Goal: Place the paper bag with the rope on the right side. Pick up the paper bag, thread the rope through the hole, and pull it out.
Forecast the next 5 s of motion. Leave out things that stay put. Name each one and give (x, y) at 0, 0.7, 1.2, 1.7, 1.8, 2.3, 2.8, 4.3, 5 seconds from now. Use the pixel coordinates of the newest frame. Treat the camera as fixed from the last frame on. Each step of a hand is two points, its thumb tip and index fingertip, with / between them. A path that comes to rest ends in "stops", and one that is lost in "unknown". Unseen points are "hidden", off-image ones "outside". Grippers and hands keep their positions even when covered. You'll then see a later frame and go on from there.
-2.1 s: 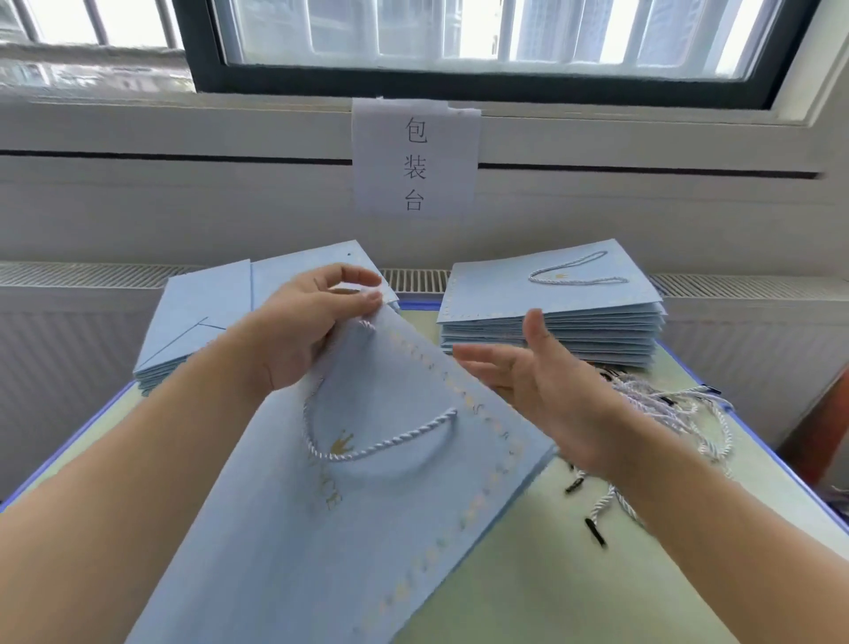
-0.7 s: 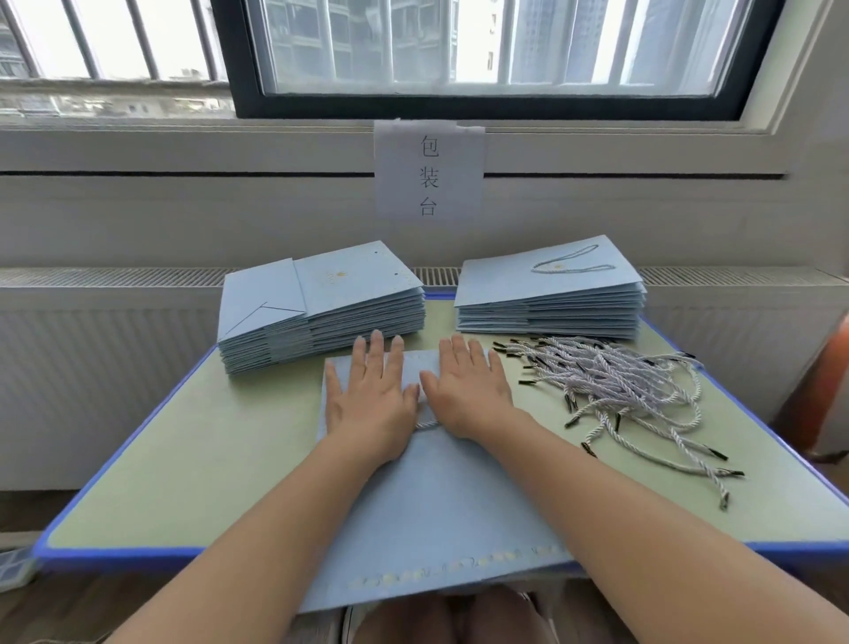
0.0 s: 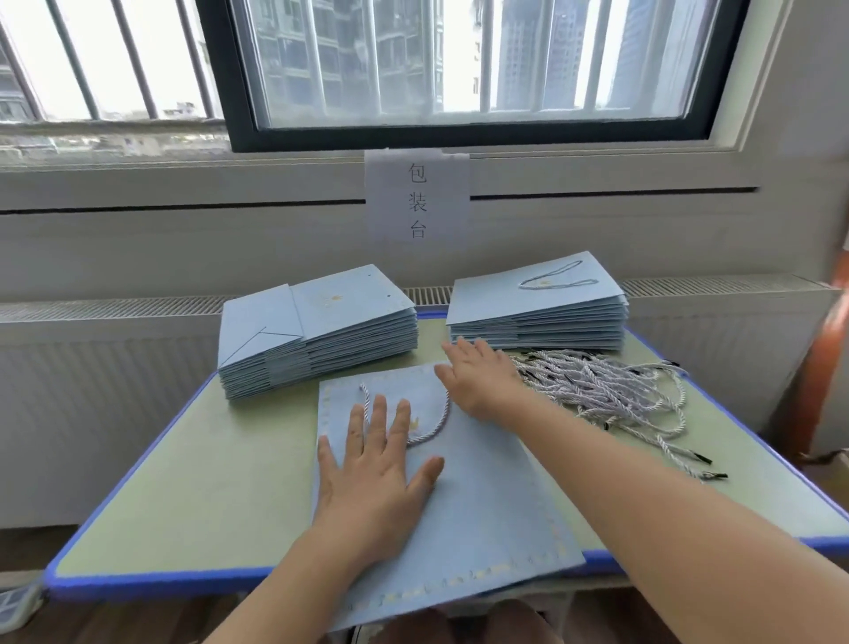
light blue paper gift bag: (431, 485) (502, 329) (517, 234) (528, 280) stops
light blue paper gift bag: (312, 313) (312, 313) (312, 313) (312, 313) (312, 313) (312, 313) (308, 311) (385, 462) (383, 452)
left hand: (433, 449)/(403, 392) (467, 338)/(436, 266) (456, 265)/(433, 242) (473, 309)/(460, 299) (473, 298)/(462, 282) (383, 340)/(359, 289) (349, 342)/(349, 297) (449, 386)/(447, 380) (444, 383)/(453, 364)
right hand: (440, 362)/(446, 340) (570, 257)/(567, 264) (594, 239)/(589, 240) (606, 269)/(613, 273) (603, 261)/(614, 263) (502, 279)/(505, 286) (429, 300)/(416, 342) (501, 379)/(500, 381) (455, 387)/(448, 397)

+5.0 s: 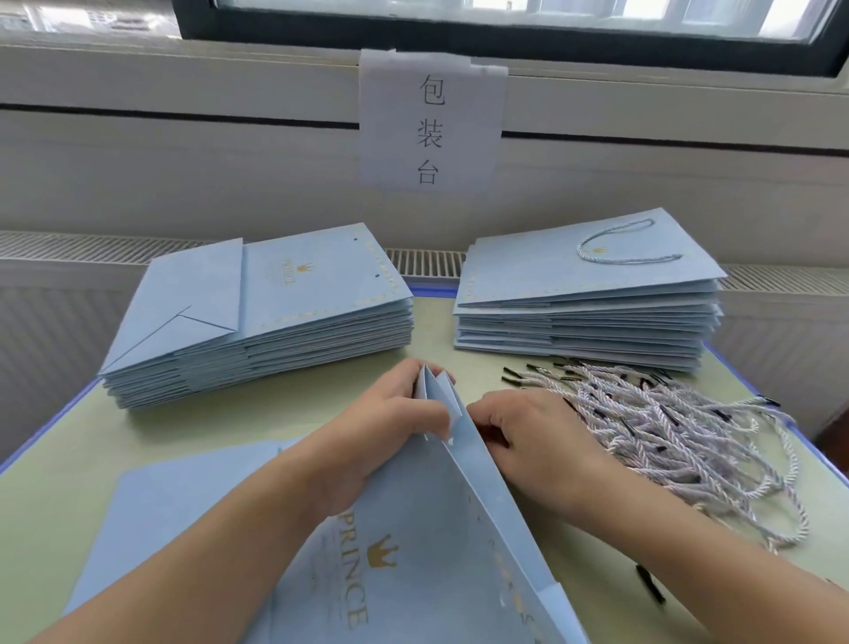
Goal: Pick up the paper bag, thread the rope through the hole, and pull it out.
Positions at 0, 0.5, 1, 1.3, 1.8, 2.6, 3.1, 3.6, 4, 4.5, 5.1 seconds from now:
white twisted rope with black tips: hidden hidden hidden (504, 448) (511, 478) (475, 451) (606, 359) (560, 430) (543, 480) (529, 486) (519, 499)
left hand: (447, 434)/(464, 392) (453, 436)/(468, 393) (450, 437)/(470, 392) (454, 427)/(470, 382) (470, 426)/(478, 393) (454, 435)/(464, 400) (460, 423)/(469, 402) (451, 423)/(464, 397) (432, 425)/(457, 391) (429, 428)/(454, 387) (425, 416)/(450, 385)
right hand: (462, 426)/(451, 437) (451, 447)/(464, 464) (449, 452)/(438, 438) (446, 457)/(442, 436) (443, 447)/(461, 445) (513, 444)/(483, 419) (716, 259)/(679, 271) (598, 401)/(600, 387) (517, 558)/(515, 578) (488, 586)/(479, 607) (503, 591)/(485, 523)

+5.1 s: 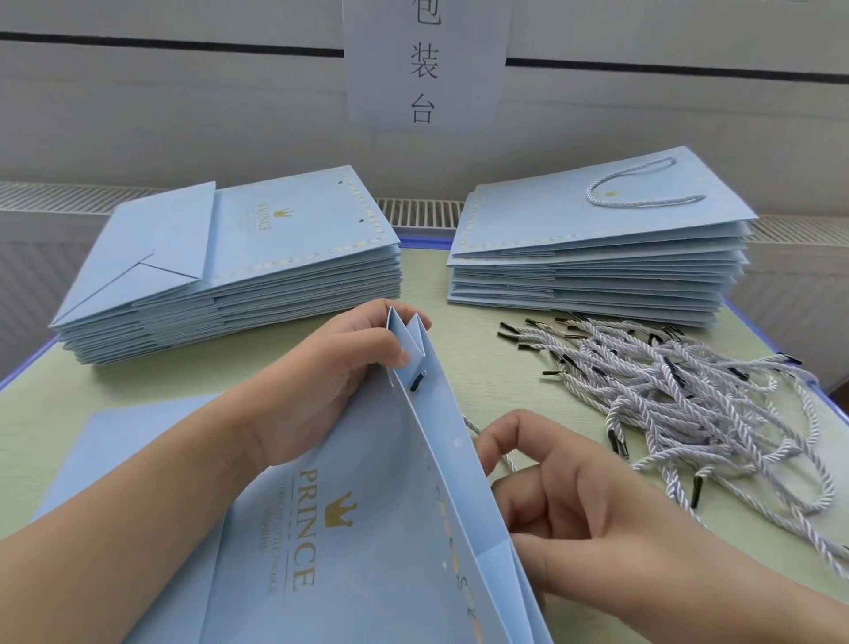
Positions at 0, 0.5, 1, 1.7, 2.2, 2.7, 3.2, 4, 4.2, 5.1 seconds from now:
light blue paper gift bag: (295, 511) (297, 515) (297, 514) (296, 514) (299, 519) (235, 479) (123, 461) (353, 521) (356, 512) (319, 503)
white twisted rope with black tips: (507, 461) (511, 456) (544, 490) (571, 431) (606, 411) (494, 366) (391, 81) (433, 459) (432, 459) (393, 455)
left hand: (405, 370)/(436, 337) (419, 392)/(446, 348) (430, 379)/(451, 348) (418, 377)/(440, 339) (456, 376)/(453, 361) (431, 210)/(416, 212) unknown
right hand: (485, 560)/(467, 487) (454, 567)/(458, 583) (513, 464)/(503, 450) (592, 365)/(501, 323) (554, 343)/(545, 349) (562, 300)/(534, 363) (595, 182)/(506, 240) (486, 362)/(491, 324) (489, 353)/(479, 337) (591, 336)/(632, 358)

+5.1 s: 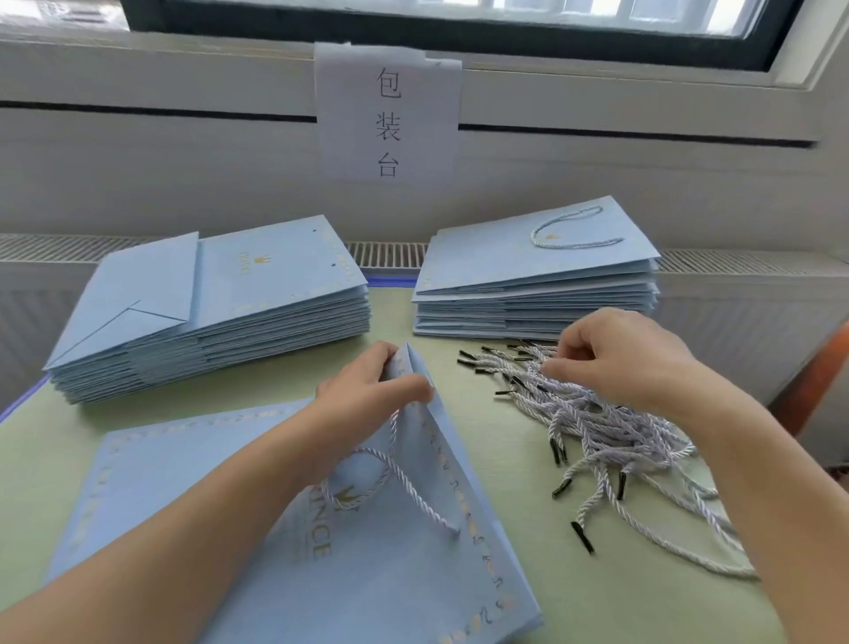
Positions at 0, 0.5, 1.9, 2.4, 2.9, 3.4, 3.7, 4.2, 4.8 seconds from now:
light blue paper gift bag: (299, 518) (300, 524) (279, 537) (279, 538) (279, 539) (279, 538) (275, 532) (273, 531) (273, 519)
white twisted rope with black tips: (365, 471) (366, 473) (339, 499) (341, 500) (340, 500) (340, 499) (333, 495) (330, 494) (316, 477)
white twisted rope with black tips: hidden (592, 370) hidden (457, 421) (461, 415) (456, 418) (488, 400) (559, 322) (447, 415)
left hand: (434, 391)/(425, 378) (433, 390)/(423, 377) (404, 424)/(425, 392) (396, 426)/(422, 389) (397, 424)/(423, 388) (404, 416)/(433, 385) (397, 404)/(416, 384) (396, 405)/(417, 383) (360, 399)/(393, 364)
right hand: (533, 359)/(568, 376) (552, 324)/(557, 332) (403, 427)/(417, 410) (414, 429)/(418, 398) (405, 433)/(403, 438) (432, 399)/(428, 358) (499, 393)/(489, 389) (666, 252)/(627, 241) (445, 495)/(412, 508)

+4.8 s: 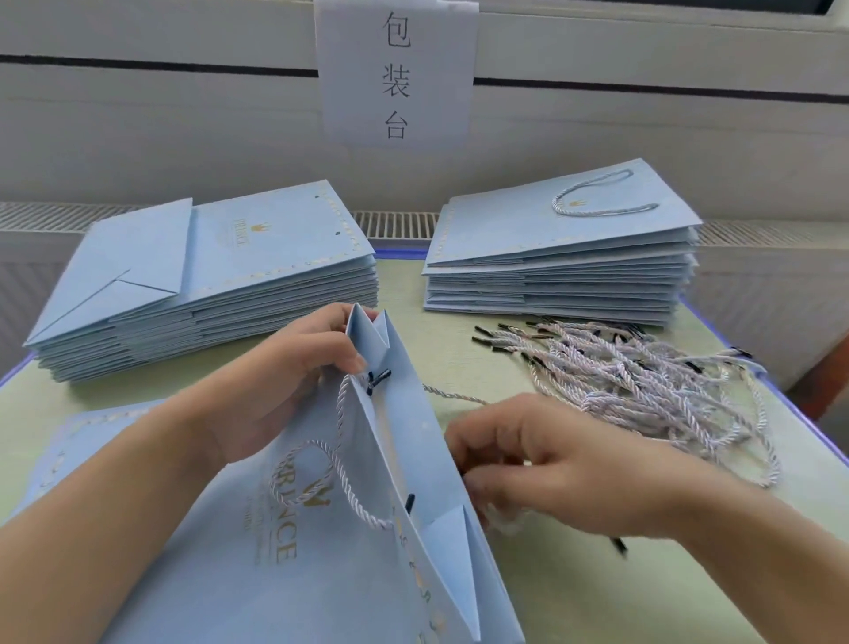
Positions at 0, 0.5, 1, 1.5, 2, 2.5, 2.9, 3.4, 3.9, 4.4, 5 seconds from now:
light blue paper gift bag: (272, 511) (272, 505) (269, 505) (266, 509) (265, 500) (266, 502) (266, 515) (271, 517) (322, 478) (387, 494) (400, 519)
white twisted rope with black tips: (318, 465) (314, 459) (313, 462) (313, 469) (310, 464) (312, 463) (321, 476) (333, 483) (362, 381) (353, 383) (400, 431)
white twisted rope with black tips: (464, 398) (465, 400) (455, 403) (454, 415) (468, 433) (482, 451) (530, 419) (568, 394) hidden hidden hidden
left hand: (366, 381)/(403, 341) (354, 371)/(395, 335) (363, 375)/(399, 332) (373, 372)/(402, 335) (375, 374)/(397, 334) (369, 364)/(397, 319) (386, 380)/(410, 335) (407, 379)/(420, 355) (354, 214)/(336, 234) (257, 305)/(245, 317) (367, 377)/(341, 321)
right hand: (461, 487)/(424, 501) (414, 504)/(408, 507) (412, 519)/(381, 507) (429, 515)/(391, 517) (408, 497)/(423, 519) (445, 347)/(411, 332) (493, 359)/(443, 352) (520, 325)/(516, 334) (588, 225)/(444, 285) (452, 325)/(463, 267) (397, 357)/(409, 310)

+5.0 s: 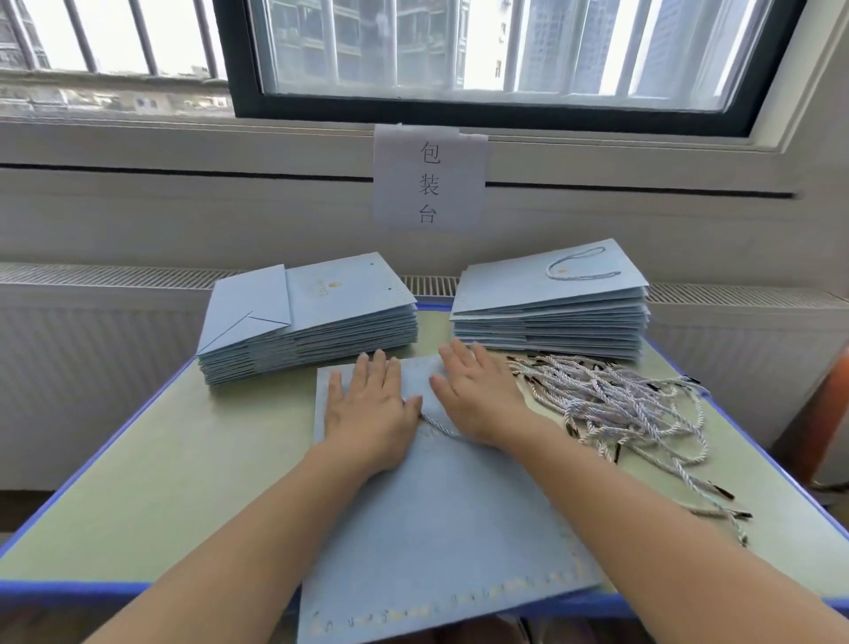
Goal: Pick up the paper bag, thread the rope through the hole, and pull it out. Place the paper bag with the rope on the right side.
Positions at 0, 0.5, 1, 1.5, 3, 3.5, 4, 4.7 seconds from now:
light blue paper gift bag: (435, 491) (428, 494) (422, 485) (436, 494) (520, 185) (543, 270) (541, 286) (546, 273)
white twisted rope with black tips: (435, 428) (440, 434) (445, 440) (450, 447) (549, 193) (555, 268) (554, 290) (555, 272)
left hand: (413, 386)/(393, 349) (413, 393)/(393, 358) (414, 412)/(396, 374) (424, 404)/(424, 426) (521, 210)/(508, 226) (484, 289)/(470, 281) (489, 306)/(483, 291) (496, 285)/(486, 265)
right hand: (434, 372)/(441, 343) (428, 383)/(442, 350) (432, 398)/(442, 362) (454, 378)/(463, 364) (623, 216)/(611, 216) (631, 265)/(628, 266) (622, 288)/(614, 288) (594, 255)/(625, 250)

